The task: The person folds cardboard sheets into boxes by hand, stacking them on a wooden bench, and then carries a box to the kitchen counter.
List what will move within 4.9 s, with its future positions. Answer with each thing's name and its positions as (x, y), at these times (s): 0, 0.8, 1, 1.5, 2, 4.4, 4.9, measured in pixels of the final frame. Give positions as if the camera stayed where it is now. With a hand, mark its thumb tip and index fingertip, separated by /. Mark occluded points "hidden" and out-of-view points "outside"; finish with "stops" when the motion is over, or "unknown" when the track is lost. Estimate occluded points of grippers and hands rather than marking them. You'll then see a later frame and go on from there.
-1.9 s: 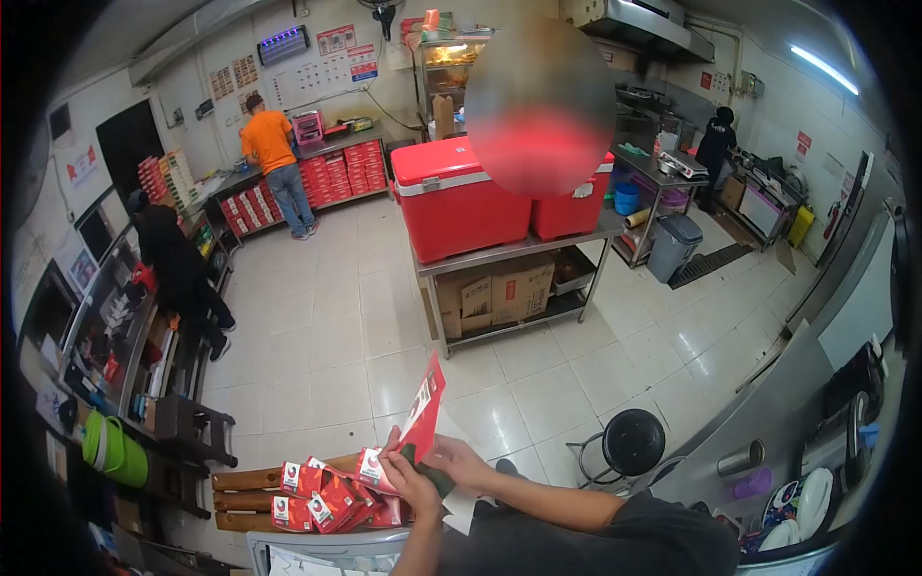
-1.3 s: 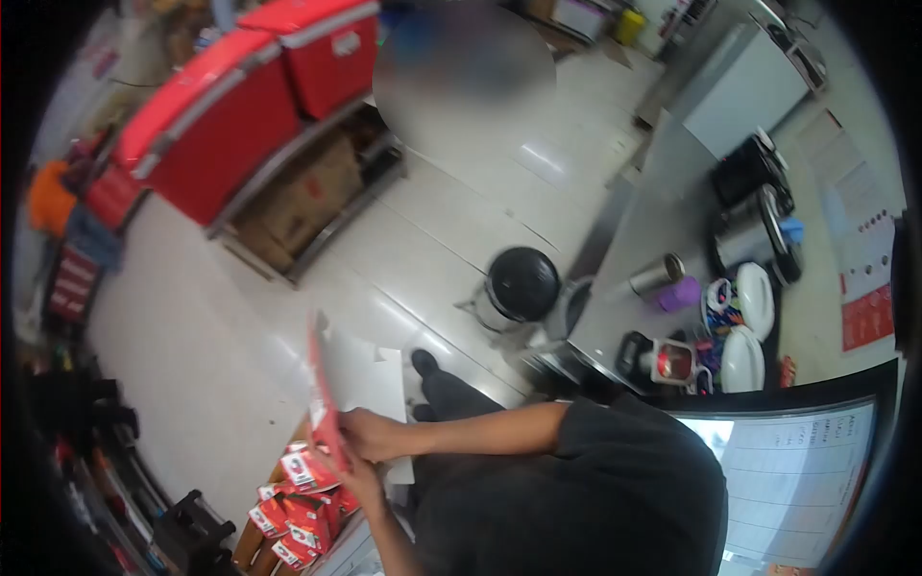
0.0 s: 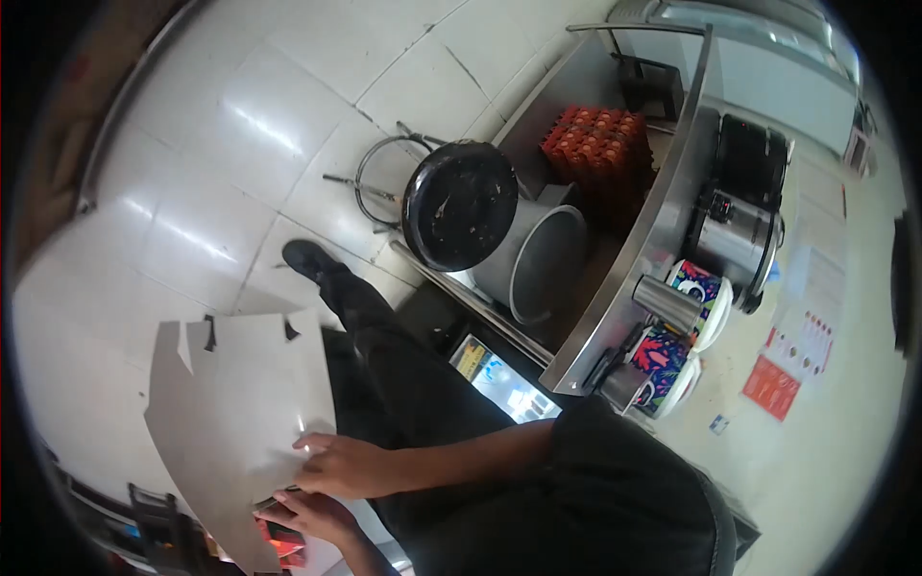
red printed cardboard box: (242, 432) (515, 564) outside outside outside hidden hidden
left hand: (272, 500)/(251, 499) outside outside outside outside outside outside
right hand: (313, 490)/(312, 481) outside outside unknown

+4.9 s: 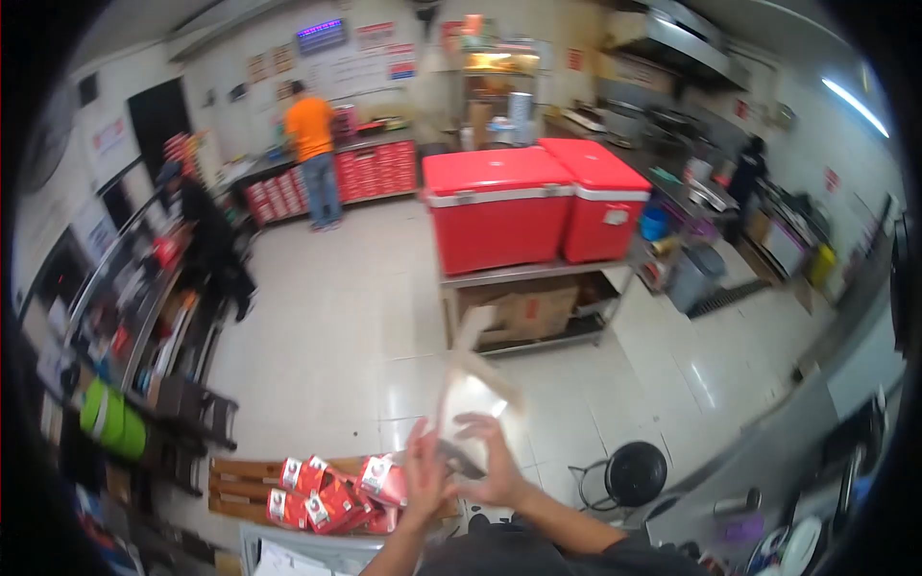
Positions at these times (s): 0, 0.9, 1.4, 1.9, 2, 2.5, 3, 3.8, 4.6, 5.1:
red printed cardboard box: (475, 403) (399, 387) (404, 450) (407, 451) (409, 466) (472, 514) (478, 526) (447, 507) (428, 483) (416, 487)
left hand: (443, 456)/(425, 430) (379, 454)/(359, 435) (392, 464)/(369, 438) (431, 470)/(390, 433) (431, 475)/(396, 440) (445, 515)/(428, 494) (448, 521)/(440, 509) (426, 516)/(419, 505) (413, 496)/(404, 481) (404, 495)/(393, 476)
right hand: (448, 466)/(466, 425) (414, 470)/(429, 419) (460, 451)/(464, 414) (432, 477)/(413, 438) (427, 474)/(407, 436) (521, 458)/(496, 468) (503, 500)/(508, 499) (466, 474)/(464, 468) (459, 461)/(463, 449) (451, 457)/(458, 445)

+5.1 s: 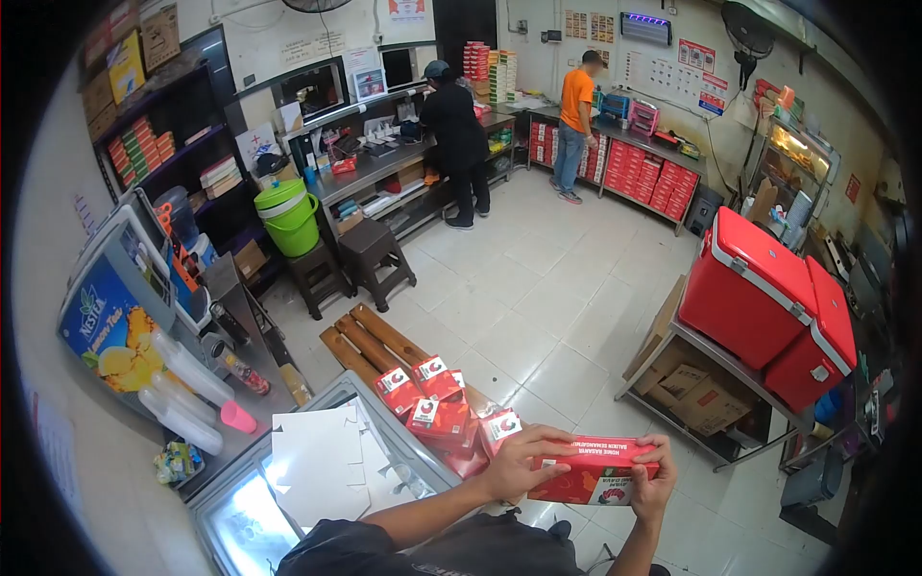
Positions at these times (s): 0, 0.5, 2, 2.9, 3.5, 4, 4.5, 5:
red printed cardboard box: (591, 471) (599, 459) (535, 485) (433, 479) (397, 497) stops
red printed cardboard box: (320, 464) (320, 464) (320, 464) (320, 464) (320, 439) (477, 409) (583, 448) (552, 449)
left hand: (566, 469)/(574, 449) (572, 465)/(580, 448) (523, 459)/(519, 449) (360, 444)/(326, 434) (339, 435)/(341, 427) (500, 414)/(487, 400) (565, 467)/(586, 422) (554, 428)/(556, 423)
right hand: (633, 468)/(635, 462) (639, 451)/(648, 436) (525, 518)/(531, 484) (454, 483)/(457, 467) (441, 475)/(434, 455) (516, 424)/(516, 424) (599, 427)/(607, 418) (560, 446)/(565, 430)

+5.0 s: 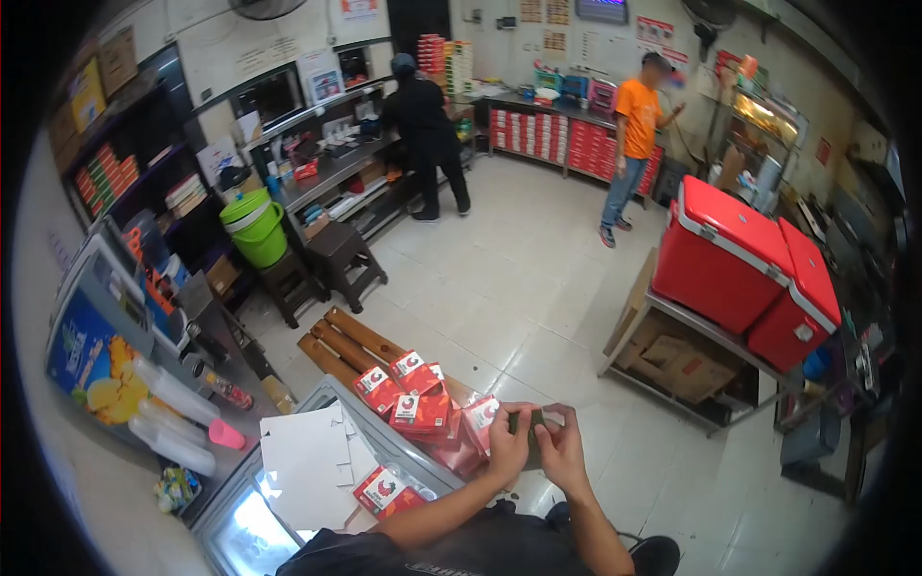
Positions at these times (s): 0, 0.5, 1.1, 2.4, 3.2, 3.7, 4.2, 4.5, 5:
red printed cardboard box: (530, 432) (553, 371) (549, 376) (523, 436) (531, 395) (610, 418) (785, 397) (825, 446) (853, 408)
left hand: (531, 411)/(533, 406) (520, 396)/(510, 383) (531, 423)/(503, 397) (579, 449)/(576, 431) (539, 413)/(534, 406) (642, 408)/(636, 403) (785, 433)/(785, 433) (814, 429)/(818, 413) (846, 403)/(846, 398)
right hand: (539, 428)/(543, 412) (554, 465)/(566, 439) (552, 425)/(560, 421) (590, 422)/(594, 419) (605, 415)/(621, 409) (667, 420)/(677, 415) (797, 431)/(807, 433) (839, 467)/(840, 466) (858, 395)/(863, 395)

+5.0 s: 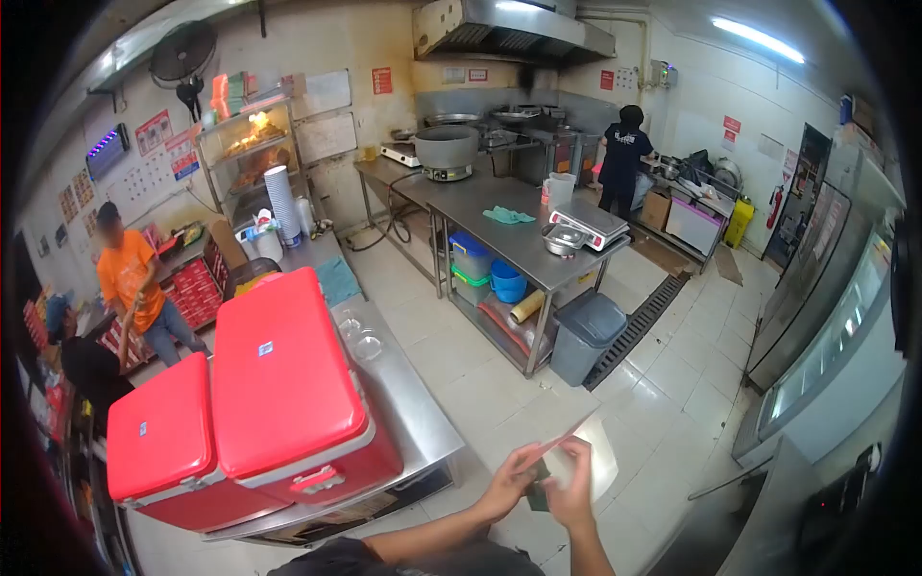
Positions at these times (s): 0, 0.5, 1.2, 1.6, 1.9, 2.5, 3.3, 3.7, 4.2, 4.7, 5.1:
red printed cardboard box: (569, 458) (567, 286) (426, 189) (390, 177) (379, 164) (352, 148) (344, 153) (342, 151) (337, 157) (352, 148) (358, 155)
left hand: (537, 471)/(536, 448) (545, 323)/(540, 307) (416, 204)/(409, 206) (398, 185)/(393, 189) (382, 170)/(372, 169) (355, 151)/(349, 146) (338, 151)/(335, 154) (336, 148)/(334, 153) (329, 154)/(328, 159) (342, 149)/(344, 152) (355, 150)/(355, 155)
right hand: (549, 470)/(569, 449) (550, 276)/(548, 277) (429, 214)/(430, 199) (412, 173)/(409, 173) (387, 162)/(384, 154) (355, 149)/(354, 145) (383, 156)/(379, 156) (388, 155)/(385, 152) (382, 151)/(378, 153) (359, 143)/(357, 145) (366, 150)/(367, 153)

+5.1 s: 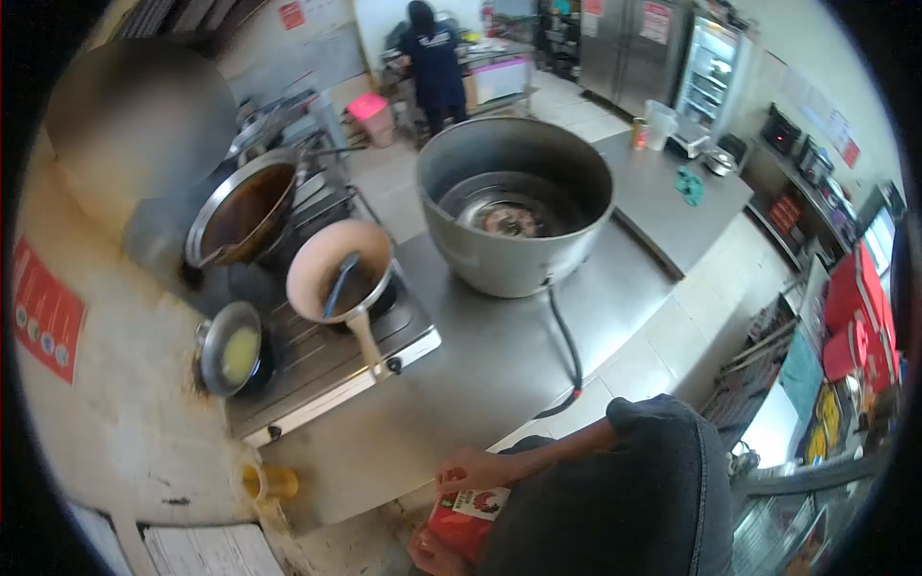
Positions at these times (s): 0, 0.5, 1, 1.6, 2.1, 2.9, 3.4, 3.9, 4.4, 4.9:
red printed cardboard box: (470, 518) (588, 371) (761, 266) (773, 213) (777, 187) (813, 188) (838, 216) (854, 250) (853, 312) (851, 338)
left hand: (420, 539)/(425, 535) (598, 404)/(581, 386) (757, 247)/(753, 242) (772, 205)/(770, 203) (774, 179)/(772, 178) (808, 180)/(807, 182) (835, 209)/(835, 214) (851, 239)/(850, 243) (865, 267)/(863, 270) (865, 276)/(864, 277)
right hand: (440, 490)/(443, 487) (574, 341)/(560, 325) (755, 255)/(753, 236) (775, 222)/(773, 214) (780, 195)/(776, 189) (816, 191)/(815, 198) (838, 215)/(841, 227) (860, 255)/(858, 263) (852, 312)/(849, 312) (850, 338)/(849, 337)

